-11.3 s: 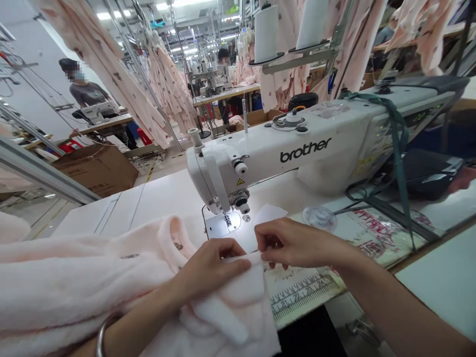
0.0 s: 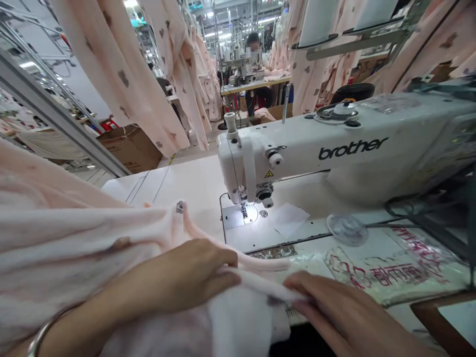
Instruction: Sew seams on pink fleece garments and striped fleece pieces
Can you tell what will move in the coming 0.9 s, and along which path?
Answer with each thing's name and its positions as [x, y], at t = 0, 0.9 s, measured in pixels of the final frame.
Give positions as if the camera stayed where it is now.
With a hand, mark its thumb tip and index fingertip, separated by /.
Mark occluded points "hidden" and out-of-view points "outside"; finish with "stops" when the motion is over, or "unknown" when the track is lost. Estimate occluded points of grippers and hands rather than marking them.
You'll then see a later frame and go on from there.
pink bear-print fleece garment: [126, 253] [136, 249]
left hand: [234, 278]/[232, 281] [264, 261]/[261, 259]
right hand: [296, 291]/[285, 290] [279, 257]/[283, 257]

